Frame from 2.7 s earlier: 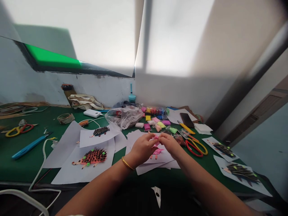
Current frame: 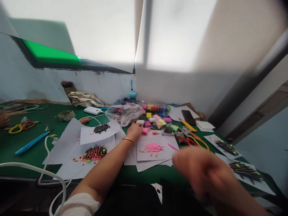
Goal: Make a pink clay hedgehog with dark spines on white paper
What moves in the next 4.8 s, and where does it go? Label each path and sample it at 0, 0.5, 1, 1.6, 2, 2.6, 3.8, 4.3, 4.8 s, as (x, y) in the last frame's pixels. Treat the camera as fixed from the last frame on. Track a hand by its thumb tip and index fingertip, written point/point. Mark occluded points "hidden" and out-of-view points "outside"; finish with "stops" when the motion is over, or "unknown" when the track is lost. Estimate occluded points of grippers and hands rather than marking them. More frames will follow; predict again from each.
left hand: (142, 127)/(141, 126) (154, 144)/(155, 145) (159, 153)/(159, 154) (158, 153)/(161, 152) (159, 153)/(160, 152) (152, 147)/(155, 146) (155, 157)/(158, 146) (156, 160)/(158, 148) (156, 160)/(159, 148)

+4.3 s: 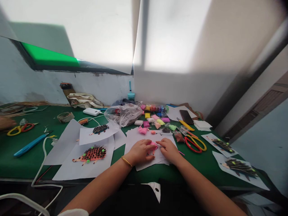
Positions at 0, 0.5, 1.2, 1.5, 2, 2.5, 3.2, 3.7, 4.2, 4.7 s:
left hand: (154, 159)/(157, 148) (154, 159)/(157, 148) (154, 159)/(157, 148) (153, 159)/(157, 147) (145, 140)/(146, 137) (146, 143)/(145, 141) (153, 139)/(149, 141) (154, 138)/(149, 141) (156, 140)/(154, 142) (158, 143)/(154, 144)
right hand: (163, 148)/(155, 143) (162, 148)/(155, 142) (159, 146)/(153, 144) (159, 146)/(152, 143) (163, 144)/(157, 140) (163, 144)/(158, 139) (161, 140)/(157, 139) (160, 141)/(156, 141) (158, 143)/(155, 143) (157, 144)/(157, 146)

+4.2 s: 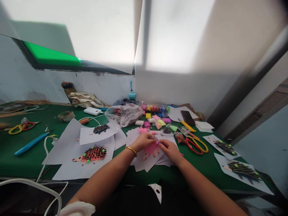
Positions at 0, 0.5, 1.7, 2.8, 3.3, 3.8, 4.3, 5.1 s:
white paper with pink clay hedgehog: (151, 151) (152, 153) (152, 153) (152, 151) (152, 149) (153, 144) (154, 141) (155, 146)
left hand: (157, 141)/(154, 143) (159, 143)/(155, 145) (160, 144)/(155, 144) (157, 143)/(154, 145) (158, 142)/(153, 144) (148, 137)/(147, 136) (147, 137)/(147, 135) (149, 139)/(147, 139)
right hand: (159, 144)/(156, 144) (157, 145)/(157, 147) (158, 145)/(158, 148) (161, 140)/(161, 146) (160, 138)/(162, 144) (163, 137)/(162, 141) (165, 137)/(162, 141) (162, 138)/(160, 141)

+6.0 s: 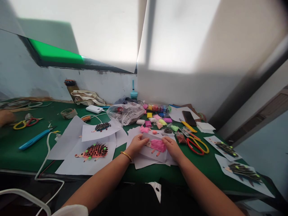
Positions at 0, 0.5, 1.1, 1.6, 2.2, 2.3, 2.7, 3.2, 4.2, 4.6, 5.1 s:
left hand: (150, 139)/(148, 140) (151, 140)/(149, 141) (150, 140)/(149, 141) (149, 137)/(149, 137) (150, 138)/(147, 135) (150, 138)/(147, 135) (150, 137)/(146, 134) (150, 137)/(147, 134) (150, 138)/(147, 135) stops
right hand: (161, 139)/(162, 143) (161, 138)/(160, 141) (158, 140)/(160, 143) (162, 138)/(159, 140) (161, 140)/(161, 146) (161, 141)/(160, 146) (159, 143)/(159, 148) (158, 144)/(159, 149) (158, 146)/(158, 151) (160, 142)/(158, 146) (159, 144)/(159, 148)

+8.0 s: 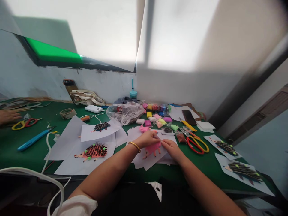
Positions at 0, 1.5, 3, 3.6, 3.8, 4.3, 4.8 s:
left hand: (160, 141)/(159, 143) (158, 144)/(152, 143) (159, 137)/(156, 140) (158, 139)/(154, 142) (158, 140)/(154, 142) (156, 141)/(152, 143) (158, 147)/(152, 144)

